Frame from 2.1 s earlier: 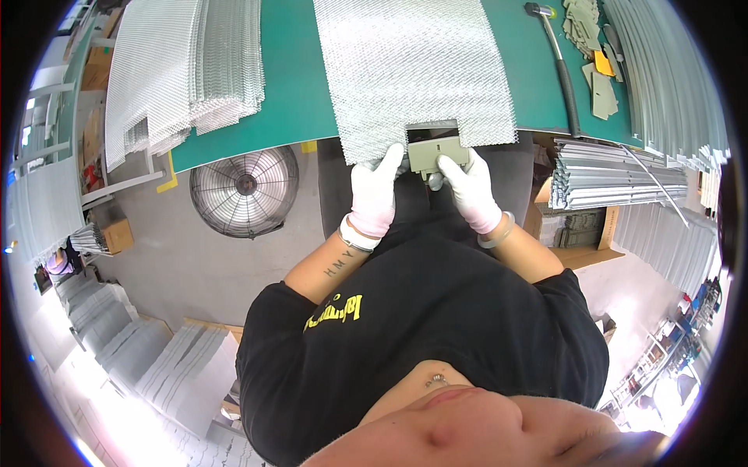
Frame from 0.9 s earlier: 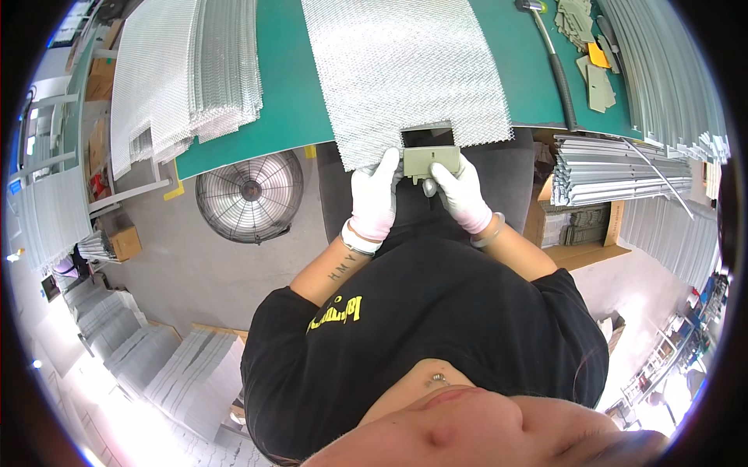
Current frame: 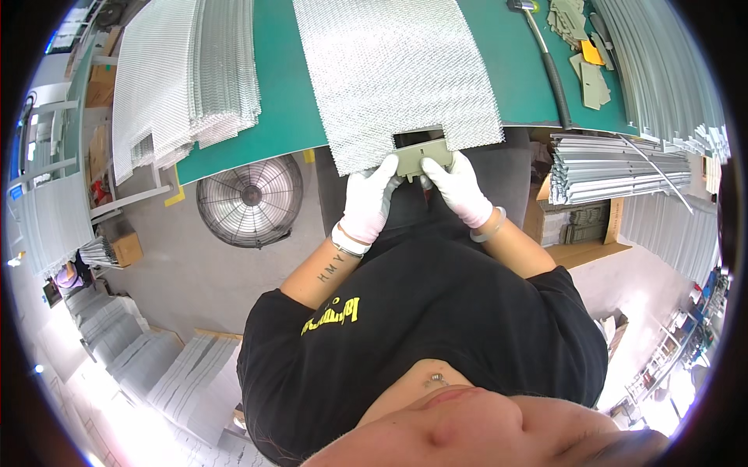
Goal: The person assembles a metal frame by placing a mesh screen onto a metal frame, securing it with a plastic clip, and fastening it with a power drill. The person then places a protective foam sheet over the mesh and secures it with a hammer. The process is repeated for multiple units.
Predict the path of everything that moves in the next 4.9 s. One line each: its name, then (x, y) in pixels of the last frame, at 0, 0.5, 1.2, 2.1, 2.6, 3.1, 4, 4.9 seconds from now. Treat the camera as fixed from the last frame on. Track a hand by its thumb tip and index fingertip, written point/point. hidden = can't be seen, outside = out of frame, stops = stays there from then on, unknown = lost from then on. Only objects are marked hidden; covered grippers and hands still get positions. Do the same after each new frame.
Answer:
notched metal mesh sheet: (396, 67) (395, 67) (399, 64) (409, 82) (410, 61) (412, 39) (406, 39) (406, 39)
olive plastic clip: (421, 158) (418, 163) (442, 152) (464, 153) (465, 161) (440, 104) (430, 106) (430, 106)
bendable metal frame strip: (656, 169) (656, 169) (656, 169) (656, 169) (656, 169) (656, 169) (672, 205) (600, 283)
left hand: (391, 156)/(402, 153) (409, 163)/(420, 161) (440, 123)/(456, 75) (458, 132)/(469, 93) unknown
right hand: (423, 161)/(416, 161) (452, 143)/(442, 149) (457, 147)/(437, 147) (469, 138)/(458, 137) (470, 141)/(461, 138) (528, 131)/(529, 126) (681, 205)/(679, 198) (618, 435)/(621, 426)

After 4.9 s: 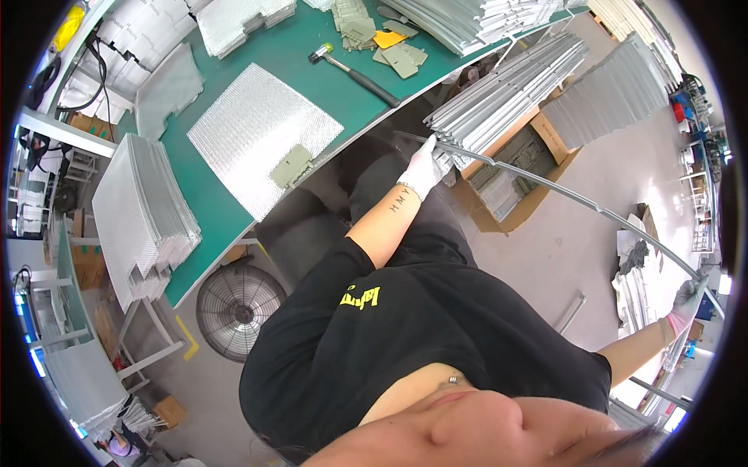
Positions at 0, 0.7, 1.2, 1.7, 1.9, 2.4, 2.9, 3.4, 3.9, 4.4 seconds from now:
notched metal mesh sheet: (263, 134) (263, 134) (263, 134) (270, 148) (270, 132) (254, 111) (238, 131) (243, 117) (245, 128) (238, 128)
olive plastic clip: (291, 166) (291, 166) (291, 166) (295, 201) (289, 181) (271, 148) (262, 158) (260, 153) (271, 156) (265, 160)
bendable metal frame strip: (561, 190) (504, 266) (429, 217) (411, 206) (416, 200) (394, 198) (396, 184) (378, 205) (387, 186) (385, 179)
left hand: (432, 134)/(442, 137) (422, 193)/(425, 183) (283, 253)/(278, 238) (337, 178)/(347, 163) (327, 154)/(339, 142) (307, 111)/(315, 104) (293, 115)/(300, 106) (291, 117)/(301, 115) (311, 127)/(318, 117) (215, 201)/(213, 180)
right hand: (704, 280)/(700, 271) (703, 187)/(700, 183) (348, 6)/(336, 25) (334, 130)/(329, 136) (372, 154)/(362, 127) (358, 154)/(348, 130) (342, 143)/(326, 122) (340, 165)/(330, 139) (305, 116)/(305, 116) (308, 120)/(306, 123)

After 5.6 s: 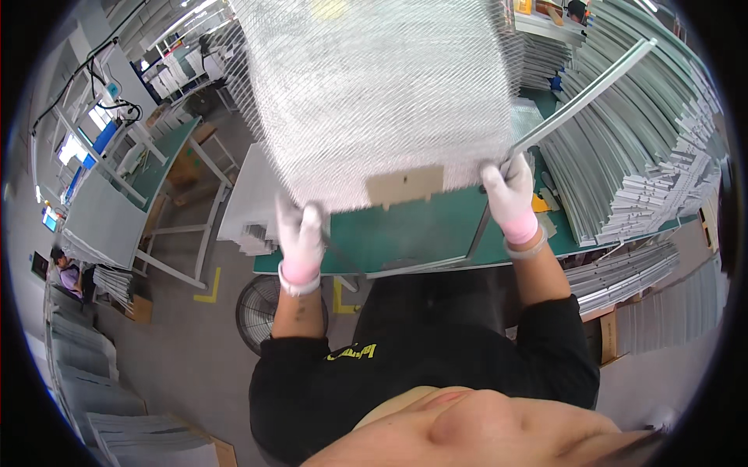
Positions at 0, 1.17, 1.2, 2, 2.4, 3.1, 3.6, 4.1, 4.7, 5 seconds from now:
notched metal mesh sheet: (386, 82) (443, 88) (443, 88) (435, 75) (440, 80) (440, 83) (423, 101) (428, 147) (427, 203) (426, 198)
olive plastic clip: (404, 186) (436, 194) (437, 196) (435, 187) (436, 184) (437, 183) (428, 190) (425, 220) (423, 244) (421, 233)
bendable metal frame strip: (482, 228) (484, 235) (484, 236) (485, 237) (484, 228) (481, 230) (482, 227) (487, 216) (506, 202) (490, 206)
left hand: (313, 205)/(305, 185) (345, 193)/(333, 177) (346, 196)/(333, 177) (348, 191)/(337, 175) (347, 188)/(340, 167) (362, 187)/(357, 175) (367, 197)/(362, 181) (363, 194)/(357, 169) (373, 223)/(369, 210) (358, 217)/(349, 184)
right hand: (480, 163)/(487, 160) (502, 190)/(510, 176) (502, 192)/(511, 178) (503, 189)/(507, 176) (503, 177)/(505, 161) (501, 182)/(509, 183) (491, 189)/(491, 167) (500, 181)/(502, 156) (481, 210)/(483, 197) (502, 190)/(498, 174)

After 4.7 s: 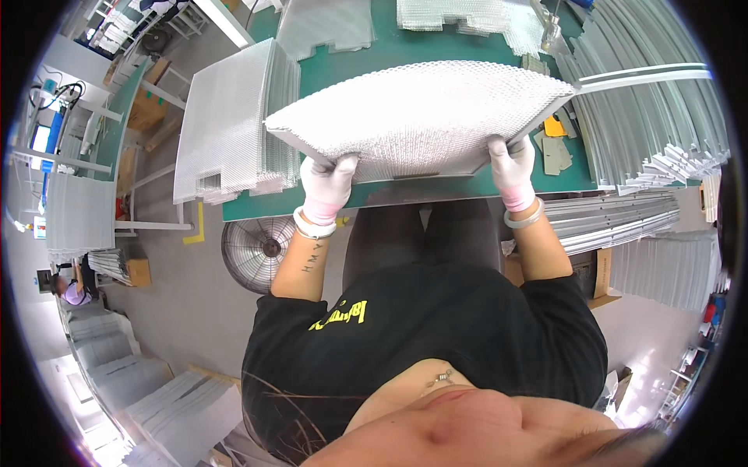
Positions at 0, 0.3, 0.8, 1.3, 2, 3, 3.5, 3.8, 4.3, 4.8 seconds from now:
notched metal mesh sheet: (421, 123) (421, 124) (429, 235) (428, 254) (426, 254) (405, 107) (428, 228) (433, 250) (433, 249) (432, 258)
olive plastic clip: (416, 176) (416, 174) (412, 173) (420, 184) (427, 185) (415, 163) (413, 161) (415, 176) stops
bendable metal frame strip: (526, 131) (512, 145) (505, 197) (503, 215) (504, 218) (511, 101) (505, 180) (505, 203) (506, 207) (511, 213)
left hand: (350, 153)/(343, 135) (326, 159)/(309, 113) (296, 297)/(353, 291) (402, 205)/(410, 188) (410, 204)/(423, 185) (329, 94)/(306, 75) (353, 244)/(388, 223) (362, 205)/(386, 190) (354, 175)/(367, 168) (432, 174)/(436, 170)
right hand: (492, 135)/(493, 116) (526, 118)/(520, 94) (547, 287)/(547, 263) (530, 313)/(534, 291) (530, 307)/(534, 288) (454, 148)/(504, 113) (556, 250)/(555, 243) (543, 294)/(543, 276) (542, 300)/(542, 282) (540, 301)/(540, 288)

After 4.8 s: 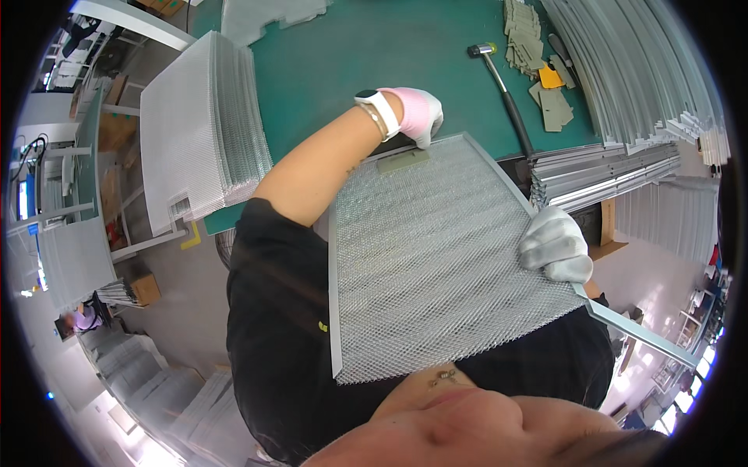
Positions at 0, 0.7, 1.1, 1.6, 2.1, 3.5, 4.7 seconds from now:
notched metal mesh sheet: (430, 245) (409, 132) (421, 121) (377, 127) (361, 163) (344, 136) (333, 81)
olive plastic clip: (402, 161) (405, 158) (409, 154) (395, 175) (377, 204) (355, 199) hidden
bendable metal frame strip: (514, 189) (654, 106) (655, 75) (512, 131) (371, 100) (326, 65) (326, 53)
black-handled mallet: (506, 97) (506, 97) (506, 97) (506, 97) (506, 97) (506, 97) (579, 167)
left hand: (421, 143)/(424, 137) (249, 197)/(244, 177) (281, 161)/(267, 155) (275, 131)/(256, 117) (285, 144)/(247, 128) (267, 107)/(222, 96) (487, 77)/(491, 61)
right hand: (550, 296)/(550, 284) (573, 110)/(544, 70) (551, 84)/(627, 56) (546, 81)/(518, 37) (461, 113)/(381, 85) (452, 49)/(373, 13) (548, 163)/(541, 145)

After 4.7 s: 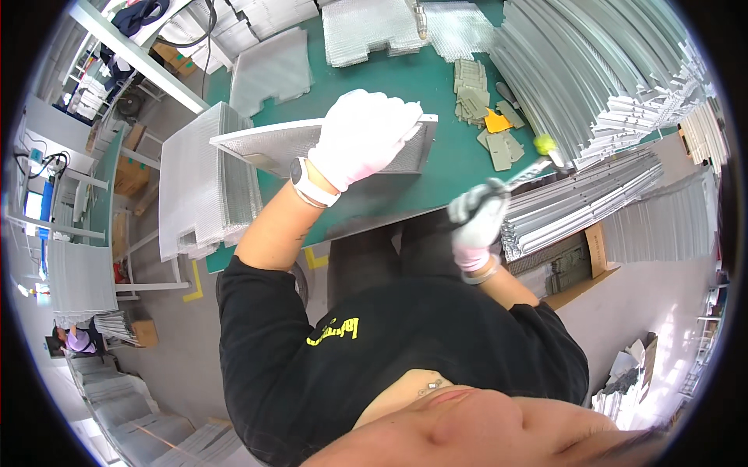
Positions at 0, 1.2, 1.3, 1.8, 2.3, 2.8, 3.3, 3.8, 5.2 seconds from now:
notched metal mesh sheet: (298, 146) (311, 143) (311, 142) (308, 144) (311, 143) (312, 137) (309, 138) (303, 147) (411, 238)
olive plastic clip: hidden (256, 156) (255, 155) (254, 156) (254, 153) (256, 147) (256, 145) (258, 145) (399, 197)
bendable metal frame strip: (292, 126) (303, 111) (302, 110) (299, 116) (304, 114) (304, 105) (291, 106) (241, 134) (458, 237)
black-handled mallet: (510, 184) (492, 98) (506, 88) (460, 156) stops
power drill with screw feeder: (421, 16) (421, 16) (421, 16) (421, 16) (399, 20) (367, 28) (338, 28) (354, 52) (357, 83)
left hand: (409, 129)/(410, 115) (433, 121)/(406, 96) (432, 121)/(405, 96) (436, 122)/(410, 108) (440, 122)/(416, 120) (433, 104)/(421, 102) (433, 112)/(427, 99) (428, 119)/(420, 110) (383, 199)/(374, 186)
right hand: (487, 191)/(480, 178) (538, 140)/(513, 96) (546, 135)/(528, 86) (478, 171)/(467, 141) unknown

